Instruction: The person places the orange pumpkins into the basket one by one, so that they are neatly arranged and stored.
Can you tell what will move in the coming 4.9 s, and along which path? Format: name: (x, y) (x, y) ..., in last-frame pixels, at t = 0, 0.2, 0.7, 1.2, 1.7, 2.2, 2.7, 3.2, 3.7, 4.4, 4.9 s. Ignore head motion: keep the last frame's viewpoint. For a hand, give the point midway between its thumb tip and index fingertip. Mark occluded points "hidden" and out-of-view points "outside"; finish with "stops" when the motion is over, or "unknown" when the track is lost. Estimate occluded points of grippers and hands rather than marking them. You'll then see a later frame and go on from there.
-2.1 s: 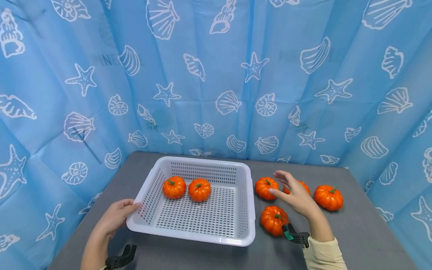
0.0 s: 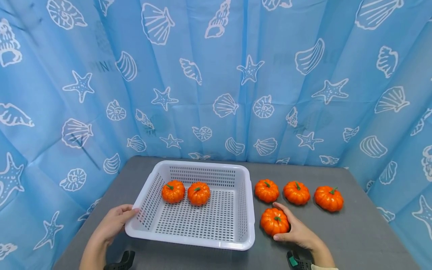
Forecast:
orange pumpkin: (275, 222) (275, 221) (275, 221) (277, 218) (277, 208) (263, 184) (240, 172) (221, 177) (219, 185) (221, 192) (221, 194)
right hand: (278, 218) (278, 218) (278, 218) (280, 214) (280, 204) (267, 181) (243, 170) (225, 176) (222, 183) (223, 193) (223, 193)

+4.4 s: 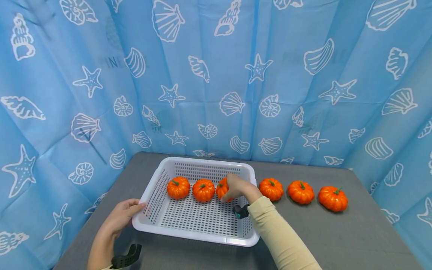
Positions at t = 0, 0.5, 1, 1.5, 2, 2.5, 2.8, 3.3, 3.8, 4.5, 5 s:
right hand: (228, 190) (228, 190) (228, 191) (230, 193) (231, 194) (230, 187) (241, 167) (287, 157) (337, 175) (341, 192) (338, 195)

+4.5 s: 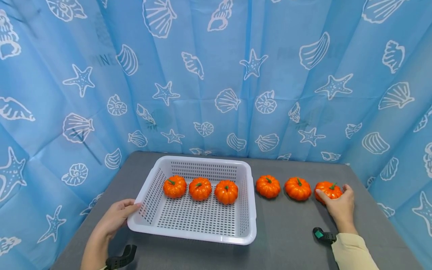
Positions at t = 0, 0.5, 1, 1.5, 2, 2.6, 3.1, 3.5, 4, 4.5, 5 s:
orange pumpkin: (329, 193) (328, 193) (328, 192) (326, 188) (313, 166) (280, 152) (242, 146) (210, 156) (187, 174) (175, 195) (172, 207)
right hand: (338, 188) (335, 191) (335, 191) (334, 185) (319, 163) (284, 149) (246, 144) (213, 154) (189, 173) (177, 196) (174, 207)

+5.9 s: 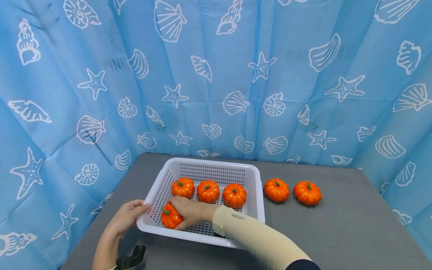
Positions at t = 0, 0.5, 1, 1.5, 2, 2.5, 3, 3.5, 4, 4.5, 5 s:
right hand: (174, 215) (175, 214) (176, 214) (171, 208) (191, 179) (246, 150) (295, 160) (308, 178) (312, 187) stops

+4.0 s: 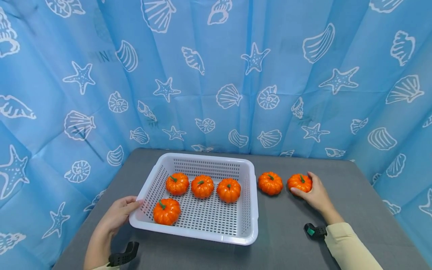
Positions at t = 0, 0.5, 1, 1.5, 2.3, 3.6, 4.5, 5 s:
orange pumpkin: (300, 184) (300, 184) (299, 184) (299, 184) (299, 180) (273, 157) (239, 151) (221, 156)
right hand: (305, 180) (304, 182) (304, 182) (303, 182) (304, 178) (276, 155) (242, 149) (224, 155)

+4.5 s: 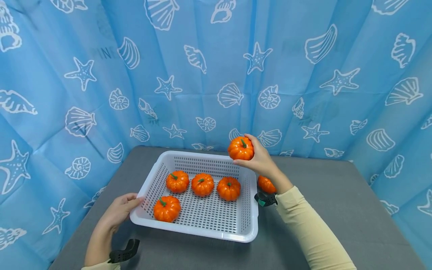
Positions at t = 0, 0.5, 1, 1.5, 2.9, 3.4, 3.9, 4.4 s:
orange pumpkin: (241, 149) (223, 154) (211, 164) (202, 176) (194, 211) stops
right hand: (243, 148) (225, 153) (212, 162) (203, 176) (195, 210) stops

